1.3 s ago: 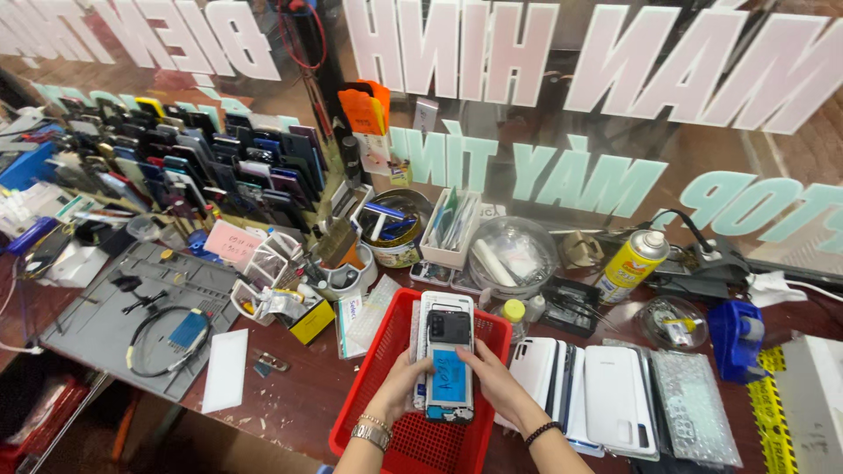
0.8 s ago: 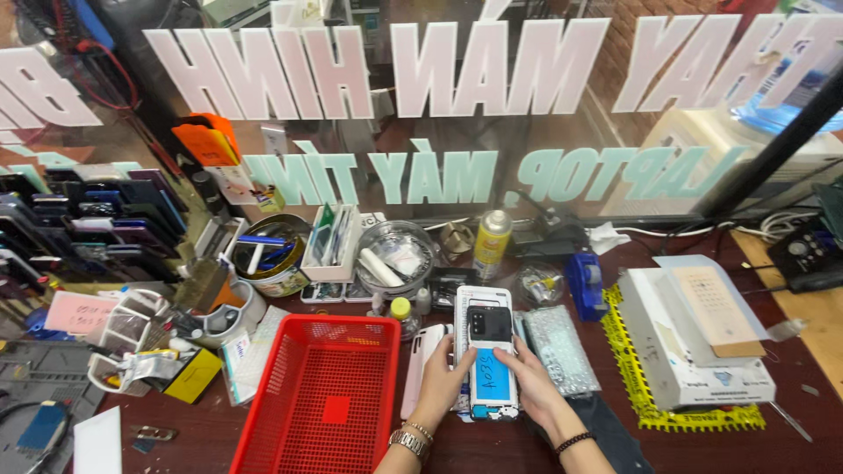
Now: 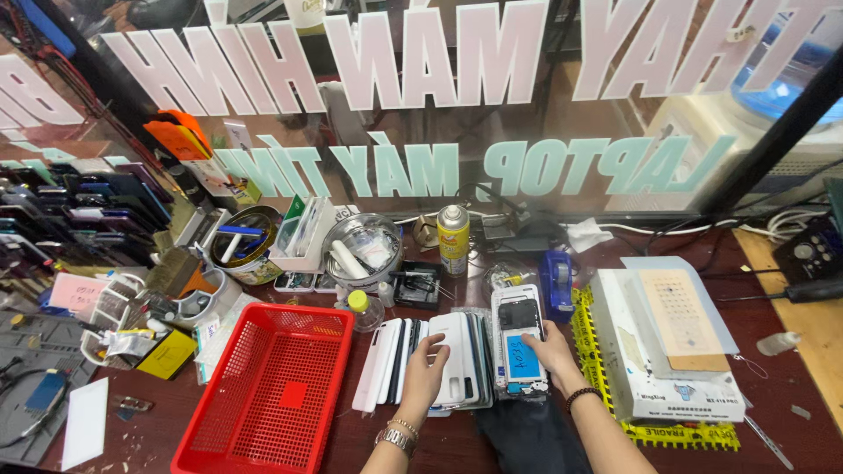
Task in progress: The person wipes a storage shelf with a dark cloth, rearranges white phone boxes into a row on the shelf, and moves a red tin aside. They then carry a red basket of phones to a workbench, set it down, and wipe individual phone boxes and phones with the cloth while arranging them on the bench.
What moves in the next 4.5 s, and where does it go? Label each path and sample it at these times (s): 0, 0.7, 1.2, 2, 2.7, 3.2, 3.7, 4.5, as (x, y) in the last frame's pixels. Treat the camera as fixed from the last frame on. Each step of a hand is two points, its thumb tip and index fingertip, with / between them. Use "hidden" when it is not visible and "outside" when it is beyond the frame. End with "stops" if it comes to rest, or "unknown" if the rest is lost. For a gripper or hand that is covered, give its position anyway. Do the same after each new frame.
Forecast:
stack of white phone frames with a blue label: (519, 342) (507, 336) (499, 340) stops
dark grey cloth: (529, 437) (529, 437) (518, 451) (490, 360) (368, 294) (350, 342) (380, 350) (378, 364)
white phone back cover: (378, 363) (380, 357) (394, 371) (410, 369) (402, 373) (370, 324) (387, 334) (384, 328)
left hand: (448, 347)/(444, 336) (391, 355)/(357, 342) (399, 367)/(384, 358) (389, 329)/(434, 346) (394, 316)/(429, 320) (351, 306)/(397, 307) (367, 307)/(407, 295) (369, 298)/(409, 298)
right hand: (518, 331)/(530, 317) (478, 327)/(483, 309) (501, 418)/(520, 407) (528, 365)/(541, 361) (405, 332)/(418, 301) (369, 372)/(370, 334) (390, 324)/(400, 287) (384, 310)/(392, 272)

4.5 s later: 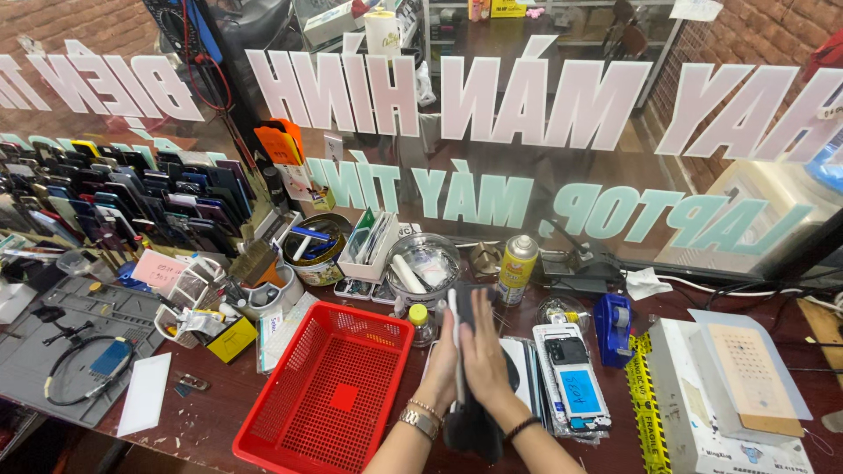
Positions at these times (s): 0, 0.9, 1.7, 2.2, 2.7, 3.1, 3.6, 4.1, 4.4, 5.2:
dark grey cloth: (474, 375) (526, 367) (487, 458) (501, 462) (516, 466) (516, 466) (516, 466) (516, 466) outside (521, 391)
white phone back cover: (456, 345) (491, 342) (372, 354) (348, 336) (352, 328) stops
white phone back cover: (436, 371) (436, 371) (436, 371) (436, 371) (436, 371) (436, 371) (438, 380) (443, 388) (456, 387) (477, 399)
left hand: (444, 314)/(478, 320) (491, 327)/(490, 318) (349, 341)/(345, 336) (338, 344)/(332, 347) (372, 341)/(350, 327) (379, 336)/(348, 318) (446, 374)/(432, 355) (444, 368)/(452, 370) (445, 367)/(458, 357) (461, 358)/(506, 376)
right hand: (466, 327)/(475, 292) (525, 301)/(505, 301) (483, 451)/(493, 437) (381, 340)/(374, 331) (383, 338)/(383, 320) (438, 396)/(467, 357) (447, 387)/(450, 382) (455, 398)/(461, 379) outside/(487, 460) (523, 347)/(528, 326)

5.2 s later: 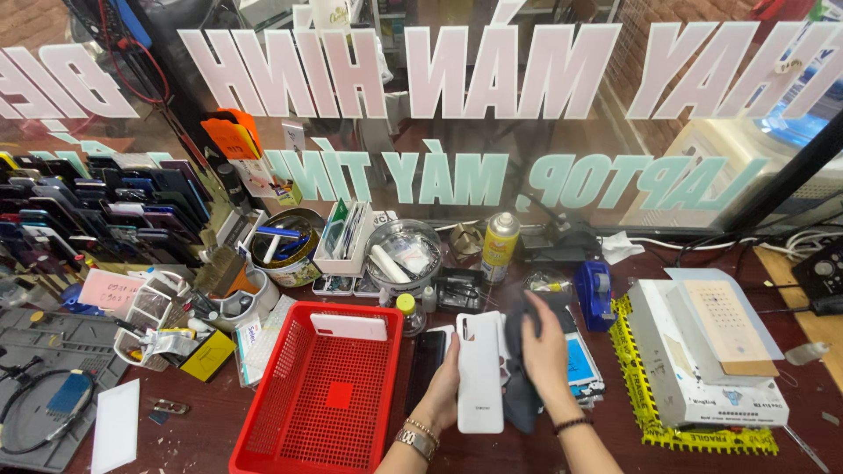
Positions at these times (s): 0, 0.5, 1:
dark grey cloth: (523, 358) (484, 373) (468, 419)
white phone back cover: (479, 371) (440, 324) (402, 321)
left hand: (458, 334)/(503, 346) (410, 303)/(456, 307) (360, 306)/(404, 291)
right hand: (518, 316)/(520, 294) (445, 367)/(448, 338) (488, 422)/(479, 402)

